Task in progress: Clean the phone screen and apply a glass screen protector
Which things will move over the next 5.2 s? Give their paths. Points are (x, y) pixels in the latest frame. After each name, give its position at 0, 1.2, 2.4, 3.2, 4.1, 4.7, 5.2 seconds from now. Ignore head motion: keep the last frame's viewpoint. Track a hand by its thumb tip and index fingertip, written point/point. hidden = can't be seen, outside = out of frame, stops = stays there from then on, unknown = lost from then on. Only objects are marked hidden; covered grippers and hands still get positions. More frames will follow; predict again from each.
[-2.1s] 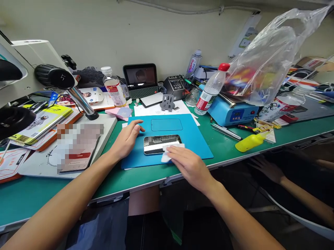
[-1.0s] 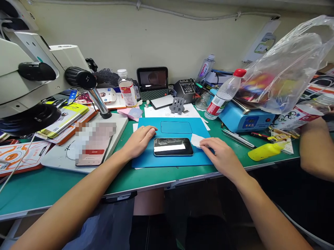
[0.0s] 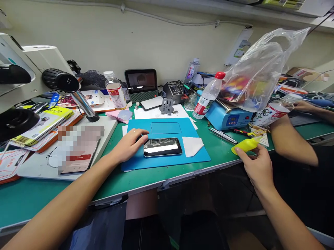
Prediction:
yellow squeeze bottle: (246, 146) (171, 144) (172, 145) (177, 142) (197, 148) (198, 147) (234, 141)
left hand: (147, 136)/(149, 135) (145, 135)/(151, 135) (152, 155)/(154, 140) stops
right hand: (235, 146)/(245, 143) (173, 148)/(170, 138) (174, 150)/(168, 138) (179, 147)/(175, 135) (196, 152)/(193, 140) (197, 151)/(196, 140) (229, 143)/(235, 139)

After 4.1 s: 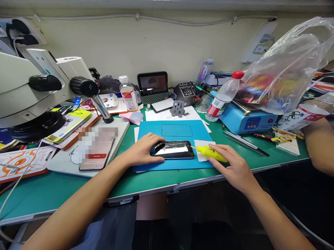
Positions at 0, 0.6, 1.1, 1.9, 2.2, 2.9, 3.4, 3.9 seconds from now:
white cleaning wipe: (204, 149) (204, 149) (204, 149) (204, 150) (199, 147) (174, 147) (180, 149) (180, 151)
yellow squeeze bottle: (211, 153) (213, 153) (255, 149) (251, 146) stops
right hand: (211, 158)/(207, 145) (211, 158)/(210, 145) (249, 150)/(257, 145) (206, 156)/(203, 150) (204, 150)/(200, 151) (182, 168)/(180, 152) (180, 173)/(181, 152) (176, 175)/(178, 154)

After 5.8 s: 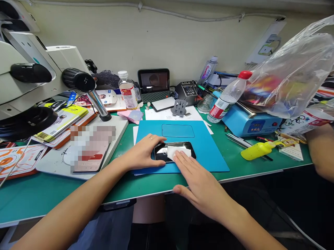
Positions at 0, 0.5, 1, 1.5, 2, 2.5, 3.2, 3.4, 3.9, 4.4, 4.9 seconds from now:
white cleaning wipe: (178, 153) (175, 153) (175, 148) (174, 146) (175, 149) (160, 150) (172, 145) (172, 149) (170, 145) (159, 149) (185, 152)
left hand: (164, 163)/(167, 142) (164, 163)/(168, 143) (160, 144)/(165, 136) (147, 130)/(155, 128) (148, 129)/(156, 130) (149, 130)/(156, 132) (152, 130)/(159, 134) stops
right hand: (171, 186)/(173, 155) (166, 190)/(171, 156) (159, 176)/(168, 149) (160, 175)/(166, 148) (163, 182)/(169, 153) (144, 183)/(155, 153) (162, 166)/(161, 148) (162, 175)/(163, 153) (160, 171)/(162, 153) (145, 186)/(155, 152) (173, 184)/(181, 153)

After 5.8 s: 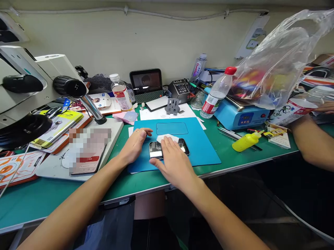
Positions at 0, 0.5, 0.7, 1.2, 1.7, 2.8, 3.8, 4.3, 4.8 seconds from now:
white cleaning wipe: (167, 140) (172, 144) (165, 140) (153, 157) (155, 152) (157, 150) (160, 153) (154, 153) (156, 149)
left hand: (144, 130)/(152, 132) (144, 129)/(153, 132) (144, 130)/(153, 132) (147, 138)/(152, 139) (151, 148)/(153, 144) (159, 154)/(164, 146) (146, 141)/(152, 140) (149, 137)/(154, 138) (148, 135)/(152, 136)
right hand: (148, 160)/(160, 139) (163, 167)/(167, 147) (152, 159)/(160, 142) (163, 154)/(158, 146) (161, 145)/(162, 149) (163, 152)/(151, 149) (161, 167)/(159, 151) (148, 164)/(151, 154) (141, 172)/(149, 149)

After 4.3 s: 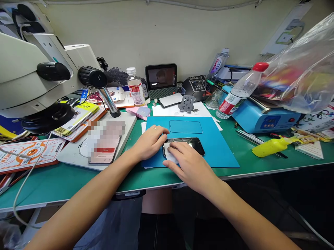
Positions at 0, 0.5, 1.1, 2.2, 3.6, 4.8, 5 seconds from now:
white cleaning wipe: (171, 151) (171, 148) (179, 151) (176, 140) (171, 148) (181, 142) (174, 147)
left hand: (166, 134)/(169, 136) (164, 132)/(168, 134) (165, 134)/(168, 135) (162, 128)/(166, 130) stops
right hand: (165, 162)/(167, 152) (157, 169)/(164, 146) (166, 174)/(172, 147) (156, 163)/(169, 136) (154, 180)/(164, 146) (160, 162)/(173, 137) (157, 176)/(167, 143)

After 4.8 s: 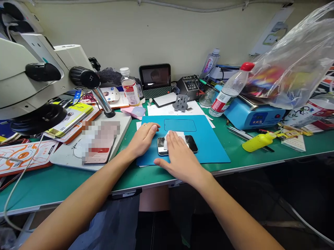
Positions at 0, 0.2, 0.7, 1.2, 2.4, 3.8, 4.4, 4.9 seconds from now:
white cleaning wipe: (175, 139) (168, 145) (168, 142) (168, 141) (164, 142) (162, 144) (190, 165) (210, 135)
left hand: (155, 125)/(160, 129) (155, 125)/(160, 129) (157, 126)/(161, 130) (155, 124)/(161, 130) (151, 123)/(159, 128) (153, 124)/(159, 129) (157, 126)/(163, 130) (163, 132)/(164, 131)
right hand: (154, 160)/(167, 134) (152, 172)/(161, 141) (154, 172)/(162, 140) (152, 164)/(161, 137) (144, 171)/(157, 140) (144, 174)/(154, 145) (196, 169)/(186, 164) (215, 135)/(209, 134)

